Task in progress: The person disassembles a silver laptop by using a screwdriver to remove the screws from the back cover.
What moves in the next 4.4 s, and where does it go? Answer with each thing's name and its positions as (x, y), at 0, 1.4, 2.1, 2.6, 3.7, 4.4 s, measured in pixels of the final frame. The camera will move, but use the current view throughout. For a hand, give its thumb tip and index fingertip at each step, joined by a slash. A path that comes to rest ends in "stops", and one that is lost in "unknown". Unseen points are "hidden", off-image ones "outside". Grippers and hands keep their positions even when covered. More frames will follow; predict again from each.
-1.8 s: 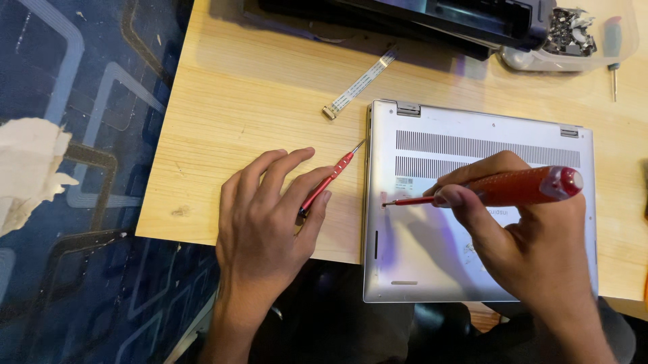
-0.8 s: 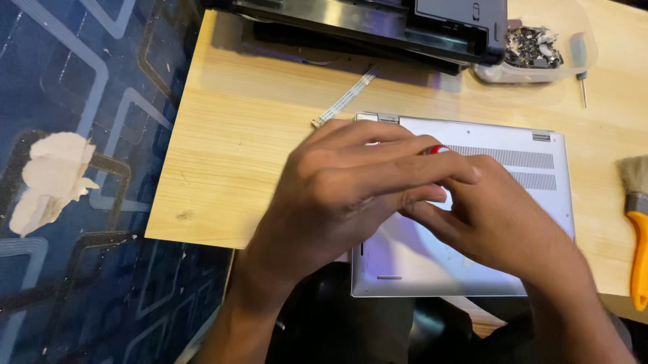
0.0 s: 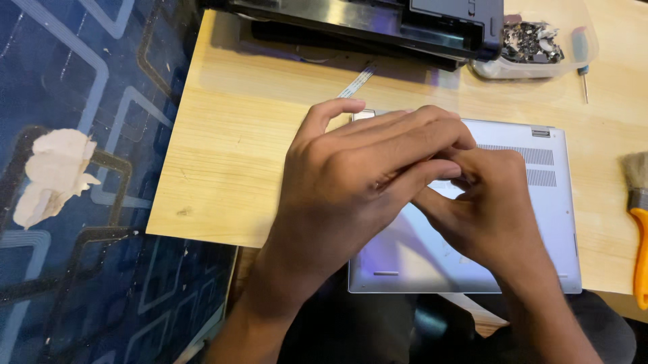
left hand: (453, 151)/(449, 150) (435, 150)/(455, 146) (425, 156)/(436, 145) (430, 145)/(449, 140) (403, 152)/(449, 138) (442, 146)/(443, 137)
right hand: (412, 178)/(470, 193) (407, 190)/(432, 199) (397, 203)/(410, 211) (406, 194)/(439, 212) (393, 190)/(421, 206) (414, 202)/(435, 206)

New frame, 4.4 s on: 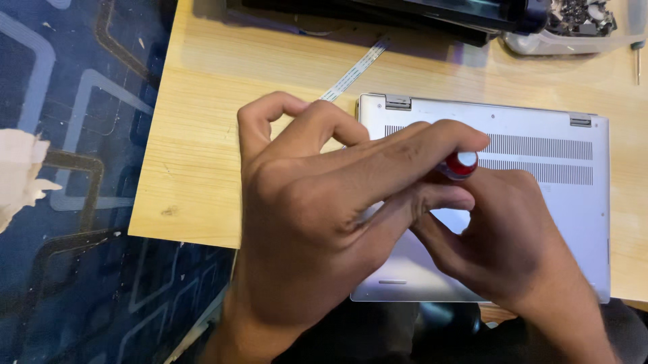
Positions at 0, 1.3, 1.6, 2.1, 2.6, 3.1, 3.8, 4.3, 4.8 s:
large red screwdriver with translucent handle: (454, 167) (447, 171) (462, 173) (442, 171) (442, 181) (430, 166) (444, 181) (444, 179) (454, 156)
left hand: (471, 162)/(474, 151) (473, 179)/(476, 151) (406, 173)/(497, 123) (453, 193)/(499, 113) (468, 178)/(484, 144) (468, 162)/(459, 140) (460, 192)/(502, 133) (481, 198)/(511, 127) (463, 168)/(490, 115)
right hand: (426, 207)/(451, 215) (421, 196)/(444, 165) (435, 201)/(447, 190) (415, 194)/(412, 192) (434, 204)/(410, 203) (405, 185)/(447, 154) (429, 199)/(426, 202) (433, 212)/(405, 211) (425, 197)/(437, 190)

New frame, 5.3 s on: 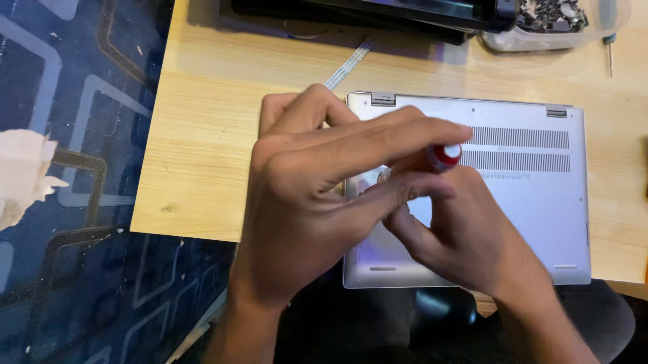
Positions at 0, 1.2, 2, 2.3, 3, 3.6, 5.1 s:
large red screwdriver with translucent handle: (427, 161) hidden (391, 141) (405, 147) (450, 148) (440, 166) (569, 330)
tiny dark screw: hidden hidden hidden hidden (360, 187) (350, 196) (407, 270)
left hand: (454, 172)/(459, 137) (444, 171)/(474, 141) (428, 157)/(423, 116) (431, 171)/(427, 102) (348, 170)/(360, 144) (330, 176)/(344, 158) (432, 324)/(436, 326)
right hand: (395, 200)/(400, 202) (401, 185)/(406, 145) (371, 167)/(410, 116) (373, 189)/(426, 45) (467, 139)/(493, 114) (455, 164)/(483, 133) (609, 326)/outside

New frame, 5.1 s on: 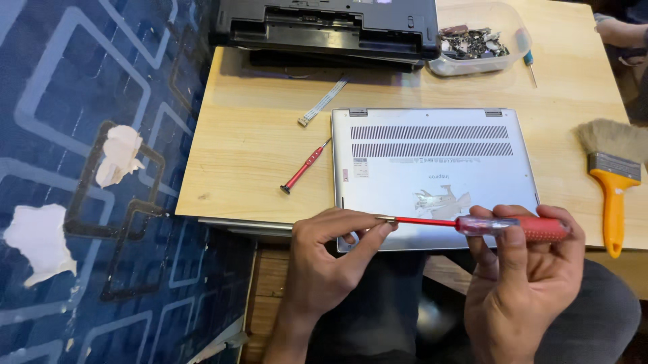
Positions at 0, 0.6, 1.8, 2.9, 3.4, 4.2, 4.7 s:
large red screwdriver with translucent handle: (481, 225) (533, 252) (441, 48) (623, 84) (626, 77) (520, 64) (511, 76)
tiny dark screw: (379, 217) hidden (266, 151) stops
left hand: (386, 228)/(390, 232) (337, 217)/(340, 217) (378, 193)/(346, 144) (404, 217)/(373, 158) (391, 228)/(364, 164) (402, 218)/(377, 158) (402, 215)/(376, 156)
right hand: (514, 226)/(546, 216) (570, 255)/(620, 251) (438, 48)/(460, 13) (628, 79)/outside (634, 68)/outside (517, 69)/(541, 41) (524, 66)/(545, 49)

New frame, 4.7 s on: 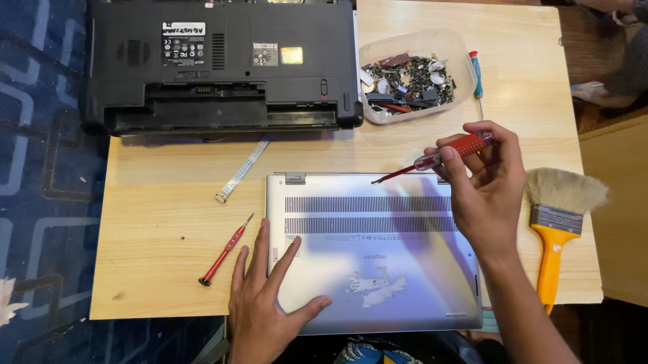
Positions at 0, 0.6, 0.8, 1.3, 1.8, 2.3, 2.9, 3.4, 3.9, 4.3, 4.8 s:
large red screwdriver with translucent handle: (433, 160) (433, 161) (428, 161) (419, 161) (415, 172) (402, 161) (386, 148) (385, 141) (401, 143) (404, 141) (395, 192)
left hand: (329, 298)/(300, 238) (329, 298)/(298, 238) (329, 298)/(300, 239) (330, 296)/(299, 237) (330, 296)/(299, 237) (407, 156)/(434, 110) (401, 149)/(410, 119) (423, 144)/(399, 124) (429, 155)/(439, 105) (426, 151)/(448, 106) (420, 162)/(452, 150)
right hand: (446, 150)/(469, 132) (439, 157)/(465, 133) (430, 158)/(455, 131) (417, 164)/(438, 134) (411, 182)/(424, 152) (392, 166)/(403, 162) (388, 163)/(408, 171) (383, 163)/(391, 122) (394, 164)/(387, 154) (399, 163)/(398, 160) (388, 171)/(379, 130)

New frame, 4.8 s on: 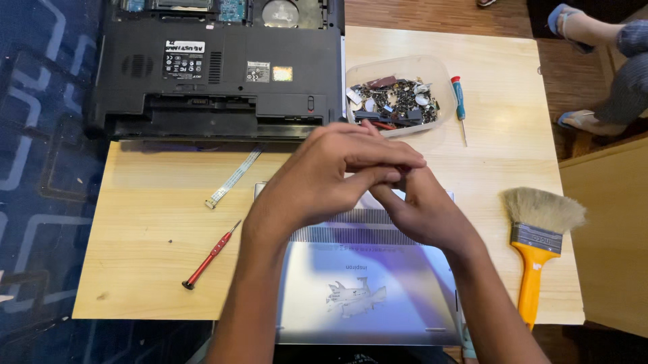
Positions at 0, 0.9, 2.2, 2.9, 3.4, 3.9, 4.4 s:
large red screwdriver with translucent handle: (374, 200) (355, 291) (406, 196) (387, 182) (385, 166) (395, 168) (389, 176)
left hand: (392, 171)/(420, 160) (333, 136)/(360, 107) (331, 242)/(345, 236) (351, 211)/(360, 167) (394, 168)/(398, 145) (415, 179)/(404, 153) (395, 186)/(422, 144)
right hand: (367, 180)/(360, 141) (380, 177)/(377, 162) (404, 195)/(403, 186) (378, 182)/(381, 181) (380, 179)/(415, 113) (373, 188)/(410, 115) (387, 185)/(433, 97)

